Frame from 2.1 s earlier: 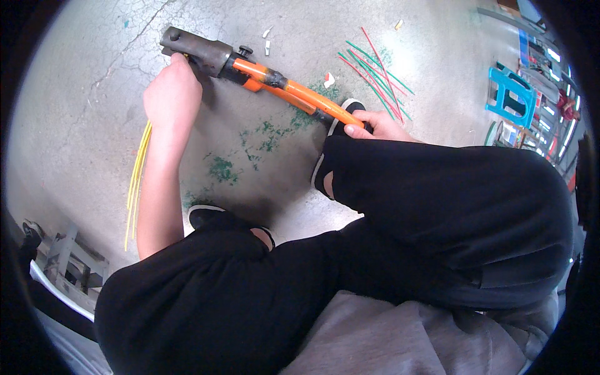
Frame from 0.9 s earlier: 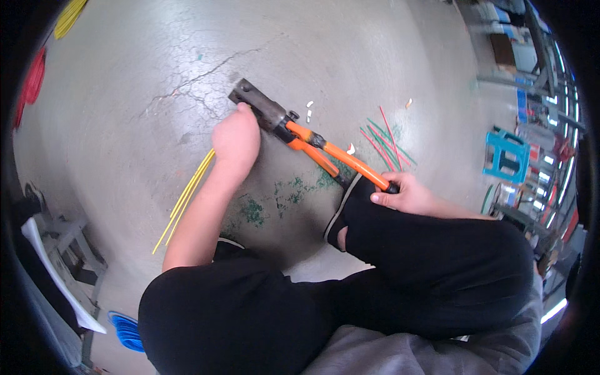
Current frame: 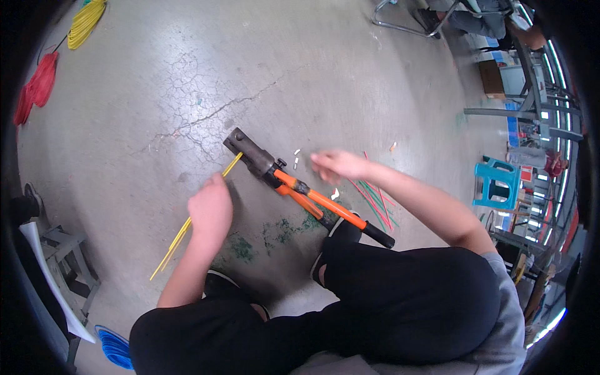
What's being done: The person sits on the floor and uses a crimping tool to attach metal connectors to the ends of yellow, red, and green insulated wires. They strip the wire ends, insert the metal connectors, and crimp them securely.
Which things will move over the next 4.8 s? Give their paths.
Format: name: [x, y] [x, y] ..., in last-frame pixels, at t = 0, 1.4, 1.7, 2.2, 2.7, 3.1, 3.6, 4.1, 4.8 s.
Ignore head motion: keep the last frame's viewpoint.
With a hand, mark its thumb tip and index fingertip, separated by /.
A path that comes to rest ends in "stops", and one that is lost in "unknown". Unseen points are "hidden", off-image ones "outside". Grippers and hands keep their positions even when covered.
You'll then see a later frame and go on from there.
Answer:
bundle of yellow wires: [195, 212] [194, 223] [194, 224] [194, 224] [198, 243] [192, 221] [168, 235] [153, 222] [153, 222]
small metal connector: [297, 152] [297, 152] [297, 152] [297, 152] [297, 152] [297, 152] [297, 152] [290, 143] [226, 214]
left hand: [217, 189]/[216, 188] [212, 202]/[211, 200] [212, 204]/[211, 201] [205, 210]/[203, 214] [206, 240]/[208, 255] [192, 230]/[188, 217] [173, 238]/[172, 242] [188, 214]/[182, 202] [218, 197]/[225, 202]
right hand: [312, 155]/[317, 174] [287, 151]/[291, 160] [293, 156]/[286, 152] [284, 149]/[297, 163] [240, 179]/[227, 173] [253, 186]/[239, 177] [296, 139]/[294, 131] [292, 148]/[296, 145] [372, 179]/[377, 179]

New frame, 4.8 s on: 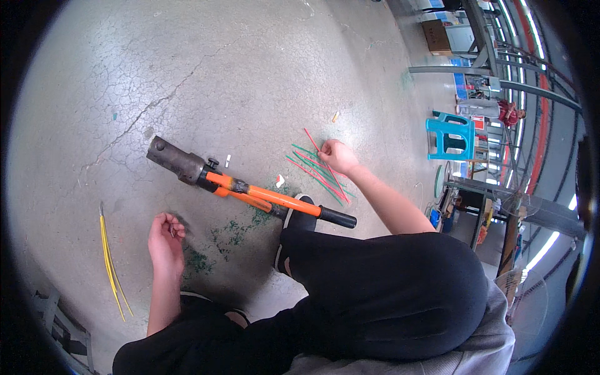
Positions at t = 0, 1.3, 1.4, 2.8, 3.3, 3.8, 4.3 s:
bundle of red wires: [321, 171] [331, 161] [324, 169] [337, 148] [215, 132] [165, 198] [177, 261]
small metal connector: [173, 230] [167, 236] [165, 236] hidden hidden [161, 228] [161, 228]
left hand: [161, 214]/[168, 217] [154, 220]/[161, 224] [151, 220]/[158, 224] [177, 229]/[172, 221] [152, 212]/[156, 188] [183, 221]/[207, 227] [164, 212]/[161, 226]
right hand: [321, 154]/[326, 154] [331, 144]/[332, 143] [325, 158]/[325, 158] [338, 146]/[334, 141] outside [148, 99]/[164, 133] [167, 283]/[159, 291]

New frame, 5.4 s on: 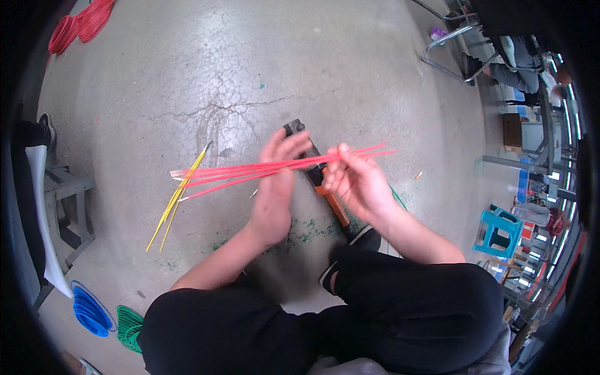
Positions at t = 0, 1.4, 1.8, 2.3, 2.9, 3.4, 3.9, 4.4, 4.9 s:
bundle of red wires: [286, 165] [315, 203] [314, 201] [311, 205] [313, 217] [312, 216] [311, 210] [311, 208] [300, 200]
left hand: [281, 167]/[286, 132] [317, 201]/[325, 203] [311, 194]/[319, 194] [312, 201]/[317, 200] [317, 197]/[323, 198] [316, 196]/[321, 199] [313, 197]/[317, 198] [311, 199]/[314, 199] [304, 198]/[301, 195]
right hand: [348, 145]/[331, 153] [314, 169]/[309, 173] [316, 163]/[311, 168] [310, 171]/[308, 175] [315, 166]/[308, 170] [312, 167]/[308, 172] [312, 167]/[312, 168] stops

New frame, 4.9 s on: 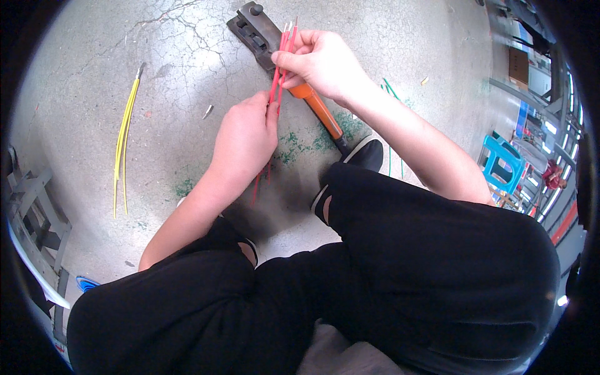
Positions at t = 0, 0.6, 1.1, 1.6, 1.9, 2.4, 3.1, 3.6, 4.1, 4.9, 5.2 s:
bundle of red wires: [272, 108] [283, 116] [285, 116] [272, 119] [270, 117] [282, 120] [286, 122] [299, 111] [299, 113] [292, 117] [285, 120]
left hand: [277, 105]/[273, 101] [286, 112]/[287, 104] [277, 93]/[285, 100] [264, 87]/[269, 81] [264, 86]/[270, 79] [282, 106]/[290, 99] [286, 107]/[297, 102] [299, 137]/[309, 131] [300, 139]/[307, 135] [293, 118]/[301, 117] [286, 96]/[292, 95]
right hand: [278, 57]/[283, 57] [277, 62]/[282, 63] [276, 68]/[273, 68] [292, 49]/[287, 56] [302, 36]/[290, 43] [288, 36]/[277, 34] [282, 46]/[279, 52] [301, 27]/[296, 37] [303, 29]/[297, 38] [289, 43]/[286, 56] [279, 45]/[272, 61]

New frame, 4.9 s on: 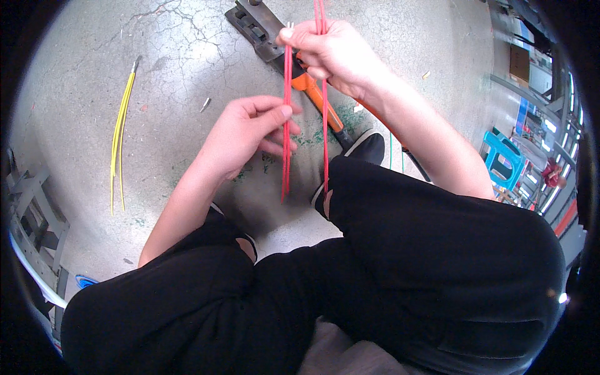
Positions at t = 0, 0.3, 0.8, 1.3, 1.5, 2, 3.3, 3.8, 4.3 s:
bundle of red wires: [287, 111] [280, 114] [275, 113] [283, 112] [282, 113] [280, 116] [285, 137] [273, 109] [272, 114]
left hand: [289, 112]/[297, 111] [281, 89]/[287, 88] [271, 87]/[279, 86] [279, 95]/[288, 92] [279, 95]/[288, 93] [280, 97]/[288, 97] [287, 119]/[297, 123] [265, 76]/[273, 74] [264, 79]/[275, 79]
right hand: [283, 35]/[279, 48] [272, 37]/[265, 54] [286, 28]/[274, 40] [277, 39]/[263, 45] [274, 43]/[266, 39] [280, 36]/[271, 30] outside [274, 33]/[262, 33] [263, 52]/[251, 57]

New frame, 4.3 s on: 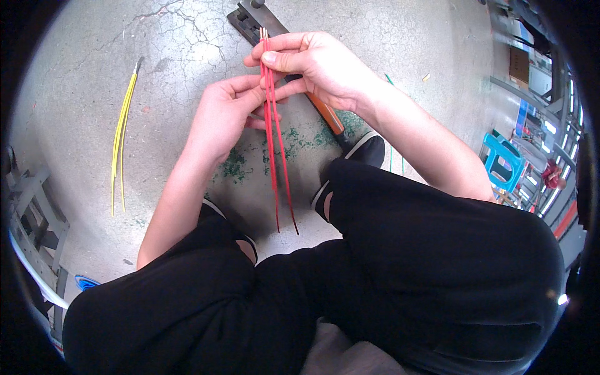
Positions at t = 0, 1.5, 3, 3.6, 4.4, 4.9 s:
bundle of red wires: [272, 117] [258, 111] [269, 116] [261, 113] [257, 119] [252, 124]
left hand: [264, 82]/[275, 82] [260, 80]/[272, 91] [268, 116]/[285, 94] [260, 92]/[279, 102] [256, 87]/[273, 104] [252, 81]/[262, 104]
right hand: [263, 55]/[250, 60] [263, 50]/[260, 28] [272, 48]/[263, 58] [274, 44]/[266, 53] [265, 58]/[256, 65] [261, 71]/[253, 55]

